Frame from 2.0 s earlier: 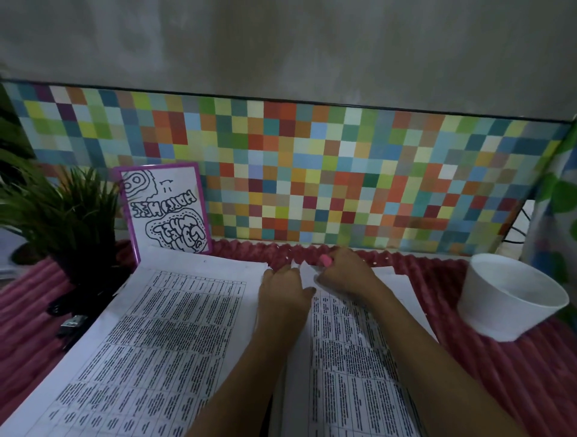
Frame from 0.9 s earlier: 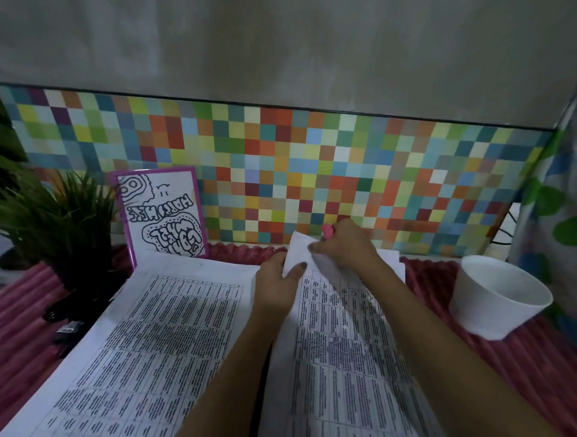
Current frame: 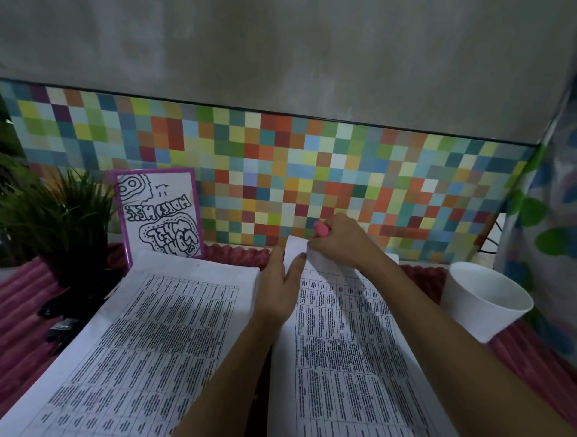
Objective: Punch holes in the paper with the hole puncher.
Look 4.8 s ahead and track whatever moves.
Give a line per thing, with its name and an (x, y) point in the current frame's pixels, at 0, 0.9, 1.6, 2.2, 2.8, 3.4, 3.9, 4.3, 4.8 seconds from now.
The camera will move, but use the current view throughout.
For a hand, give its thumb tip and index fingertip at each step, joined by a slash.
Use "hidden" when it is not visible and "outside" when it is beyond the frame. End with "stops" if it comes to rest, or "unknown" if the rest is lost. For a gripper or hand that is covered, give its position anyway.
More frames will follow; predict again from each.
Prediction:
pink-handled hole puncher: (322, 229) (326, 221) (339, 205) (321, 205) (323, 208) (352, 217) (372, 222) (372, 223) (347, 229)
printed paper sheet: (343, 351) (343, 350) (341, 350) (341, 347) (341, 351) (344, 353) (348, 356) (347, 356) (346, 364)
left hand: (302, 252)/(299, 253) (307, 256)/(315, 253) (312, 256)/(320, 246) (314, 253)/(324, 242) (310, 249)/(312, 262) (296, 245)/(295, 271) (299, 246)/(301, 271) (303, 247)/(316, 258) (340, 266)/(334, 259)
right hand: (314, 238)/(328, 244) (318, 230)/(330, 235) (349, 174)/(352, 155) (327, 159)/(313, 167) (329, 165)/(324, 176) (348, 182)/(341, 184) (371, 185)/(364, 189) (376, 187)/(375, 188) (342, 191)/(340, 198)

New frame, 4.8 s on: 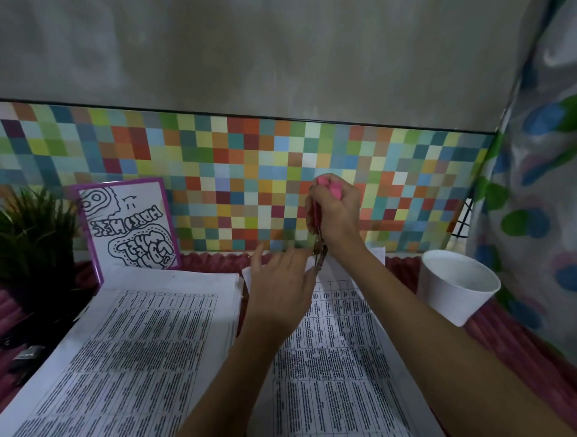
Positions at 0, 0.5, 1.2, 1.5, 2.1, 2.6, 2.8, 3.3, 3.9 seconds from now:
pink-handled hole puncher: (319, 228) (316, 233) (348, 228) (361, 223) (365, 216) (369, 221) (371, 223) (414, 234) (476, 223)
printed paper sheet: (326, 362) (327, 365) (325, 365) (327, 369) (335, 364) (334, 364) (337, 365) (340, 339) (367, 239)
left hand: (314, 265)/(310, 259) (307, 263)/(308, 263) (306, 262)/(306, 259) (306, 263)/(305, 259) (352, 242)/(354, 239) (349, 247)/(348, 248) (353, 247)/(349, 249) (349, 222)/(346, 227) (354, 151)/(315, 80)
right hand: (312, 190)/(309, 198) (305, 200)/(296, 192) (342, 197)/(336, 188) (357, 192)/(348, 187) (361, 181)/(357, 184) (365, 188)/(365, 191) (364, 194)/(355, 185) (387, 246)/(380, 211) (432, 183)/(440, 210)

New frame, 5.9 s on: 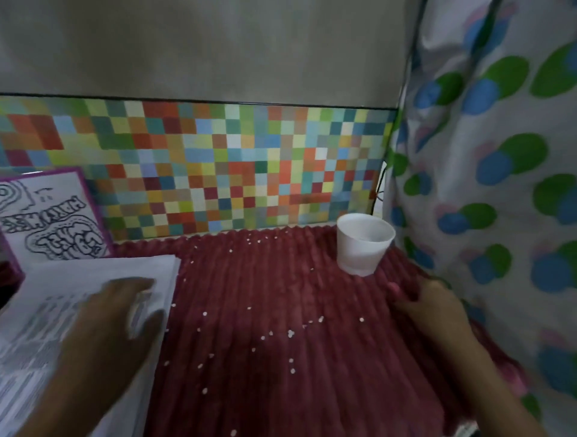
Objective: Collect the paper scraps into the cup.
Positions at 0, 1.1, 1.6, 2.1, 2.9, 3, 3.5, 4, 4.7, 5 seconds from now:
pink-handled hole puncher: (398, 294) (411, 317) stops
printed paper sheet: (54, 347) (68, 349) stops
small white paper scraps: (291, 333) (321, 316) (296, 320) hidden hidden hidden (279, 272) (350, 225) hidden hidden
left hand: (183, 316)/(174, 289) (322, 318)/(321, 324) (303, 319)/(303, 322) (311, 318)/(306, 332) (296, 338)/(291, 344) (296, 343)/(292, 349) (279, 269)/(278, 284) (350, 214)/(353, 222) (289, 248)/(302, 251) (298, 334)/(297, 328)
right hand: (388, 288)/(410, 300) (358, 323)/(356, 321) (322, 306)/(318, 307) (324, 317)/(319, 320) (310, 312)/(309, 315) (314, 309)/(314, 313) (354, 258)/(352, 270) (367, 222)/(365, 227) (354, 242)/(345, 236) (313, 325)/(312, 317)

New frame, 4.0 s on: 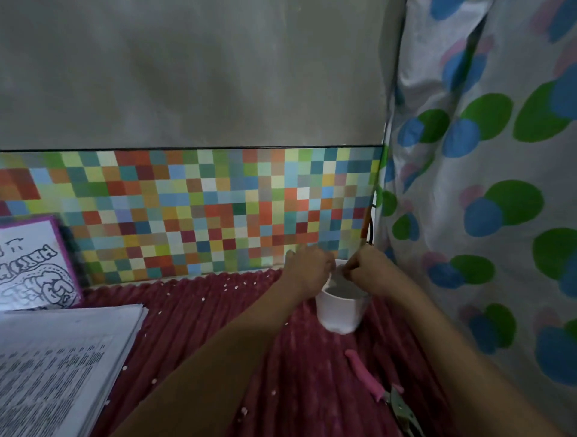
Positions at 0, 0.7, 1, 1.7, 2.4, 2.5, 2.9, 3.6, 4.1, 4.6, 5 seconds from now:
left hand: (327, 263)/(332, 270) (249, 307)/(264, 310) (249, 416)/(251, 407) (188, 395)/(183, 406) (225, 426)/(216, 429) (215, 392)/(214, 399) (256, 314)/(246, 337) (324, 265)/(336, 258) (298, 269)/(296, 259) outside/(199, 426) (190, 430)/outside
right hand: (346, 272)/(345, 277) (320, 303)/(310, 296) (273, 401)/(273, 390) (270, 390)/(263, 393) (245, 405)/(242, 419) (256, 404)/(250, 419) outside (360, 266)/(362, 274) (355, 267)/(343, 265) outside outside

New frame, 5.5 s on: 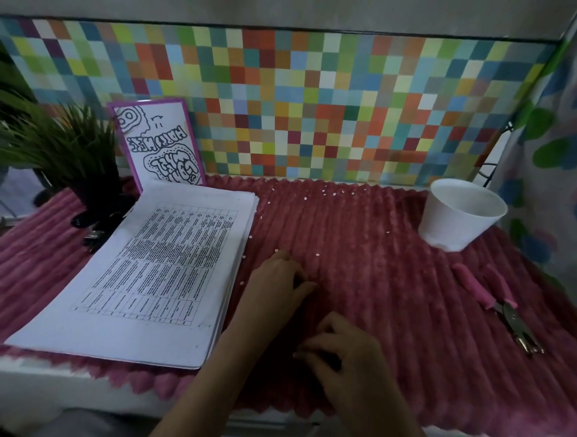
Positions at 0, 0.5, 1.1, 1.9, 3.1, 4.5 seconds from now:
left hand: (316, 276)/(305, 274) (291, 257)/(287, 265) (313, 236)/(308, 243) (449, 188)/(446, 186) (277, 248)/(275, 244) (266, 207)/(264, 217)
right hand: (296, 352)/(294, 347) (286, 361)/(288, 361) (368, 330)/(368, 324) (466, 189)/(468, 184) (396, 234)/(394, 240) (263, 292)/(262, 298)

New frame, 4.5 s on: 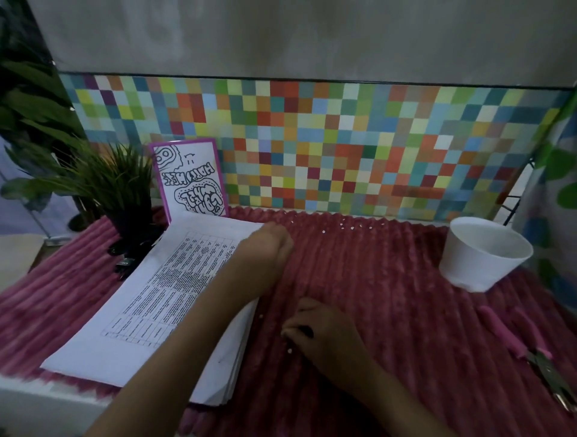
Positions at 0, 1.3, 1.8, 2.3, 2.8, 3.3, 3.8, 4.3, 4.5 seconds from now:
left hand: (287, 243)/(284, 252) (456, 221)/(467, 219) (282, 270)/(283, 275) (266, 308)/(266, 307) (405, 260)/(402, 267) (461, 235)/(464, 243) (284, 247)/(274, 251) (261, 272)/(266, 265) (253, 325)/(261, 303)
right hand: (282, 327)/(280, 333) (501, 233)/(493, 228) (313, 349)/(303, 333) (281, 358)/(283, 356) (487, 236)/(485, 240) (519, 241)/(495, 229) (313, 257)/(307, 256) (268, 268)/(266, 271) (273, 262)/(274, 271)

